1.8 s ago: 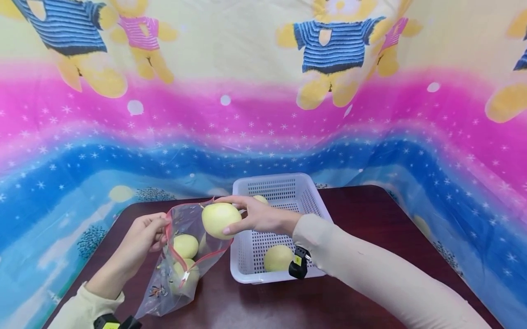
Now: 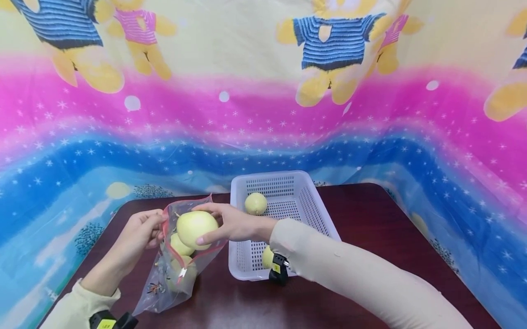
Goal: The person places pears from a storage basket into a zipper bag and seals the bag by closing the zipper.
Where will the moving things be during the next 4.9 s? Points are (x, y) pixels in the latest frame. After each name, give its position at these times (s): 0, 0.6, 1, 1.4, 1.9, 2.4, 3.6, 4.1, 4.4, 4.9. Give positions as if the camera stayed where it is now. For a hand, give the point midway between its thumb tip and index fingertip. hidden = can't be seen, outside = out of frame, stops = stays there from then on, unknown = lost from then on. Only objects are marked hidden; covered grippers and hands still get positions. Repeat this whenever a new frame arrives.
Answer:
pale yellow pear: (197, 229) (194, 234) (193, 241) (191, 247) (191, 249) (191, 259) (201, 255) stops
right hand: (196, 227) (192, 232) (192, 240) (189, 245) (187, 248) (183, 251) (216, 208) (233, 203) (241, 202) (253, 196)

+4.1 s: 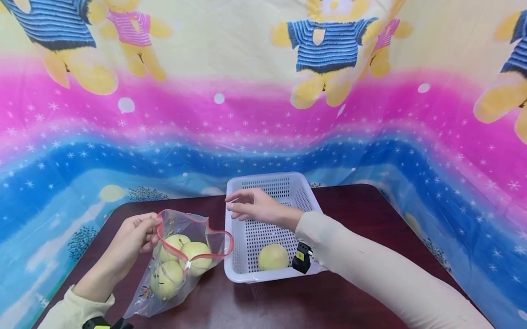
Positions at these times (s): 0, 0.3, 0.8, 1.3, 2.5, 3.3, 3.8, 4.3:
right hand: (229, 205) (237, 204) (249, 198) (257, 208) (267, 236) (272, 254) (271, 258) (271, 259)

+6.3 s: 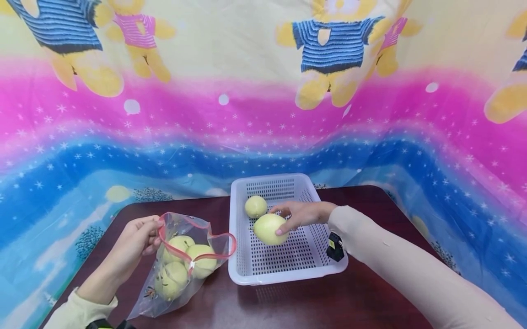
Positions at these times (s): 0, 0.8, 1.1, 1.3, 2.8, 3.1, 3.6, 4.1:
pale yellow pear: (271, 229) (274, 220) (272, 218) (271, 217) (244, 223) (240, 224) (227, 225) (223, 233)
right hand: (273, 228) (275, 218) (275, 215) (272, 215) (247, 219) (244, 221) (233, 223) (229, 226)

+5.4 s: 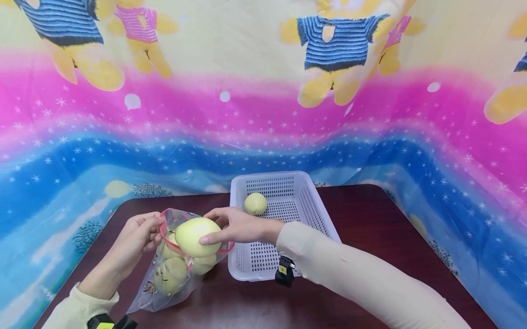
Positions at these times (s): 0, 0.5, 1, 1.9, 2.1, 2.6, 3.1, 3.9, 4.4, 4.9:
clear zipper bag with red seal: (178, 260) (179, 261) (179, 261) (178, 260) (178, 258) (174, 254) (174, 251) stops
pale yellow pear: (198, 237) (196, 232) (198, 235) (165, 276) stops
left hand: (164, 225) (165, 225) (166, 224) (161, 223) (160, 221) (154, 212) stops
right hand: (204, 233) (200, 228) (200, 233) (206, 227) (218, 213) (242, 196) (252, 194) (257, 193) (256, 198) (252, 207)

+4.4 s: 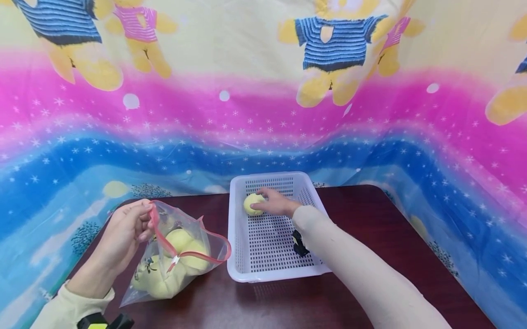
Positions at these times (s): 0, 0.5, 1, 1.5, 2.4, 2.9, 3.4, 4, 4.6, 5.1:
pale yellow pear: (254, 205) (253, 204) (254, 206) (252, 212) (257, 228) (259, 230) (259, 231) (262, 228) (262, 223) (265, 218)
right hand: (255, 199) (251, 207) (255, 210) (254, 210) (260, 223) (262, 227) (261, 232) (263, 228) (262, 223) (264, 217)

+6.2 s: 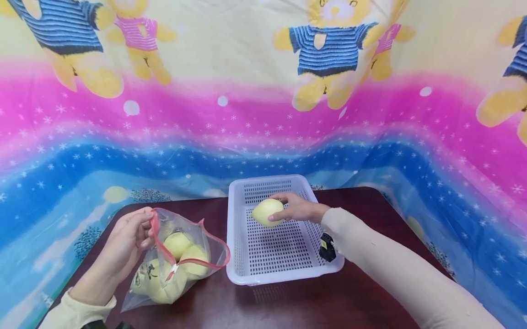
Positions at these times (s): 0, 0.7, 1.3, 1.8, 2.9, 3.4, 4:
pale yellow pear: (268, 212) (269, 210) (266, 207) (256, 209) (243, 223) (235, 228) (228, 235)
right hand: (269, 211) (269, 207) (268, 204) (258, 207) (245, 221) (238, 226) (231, 232)

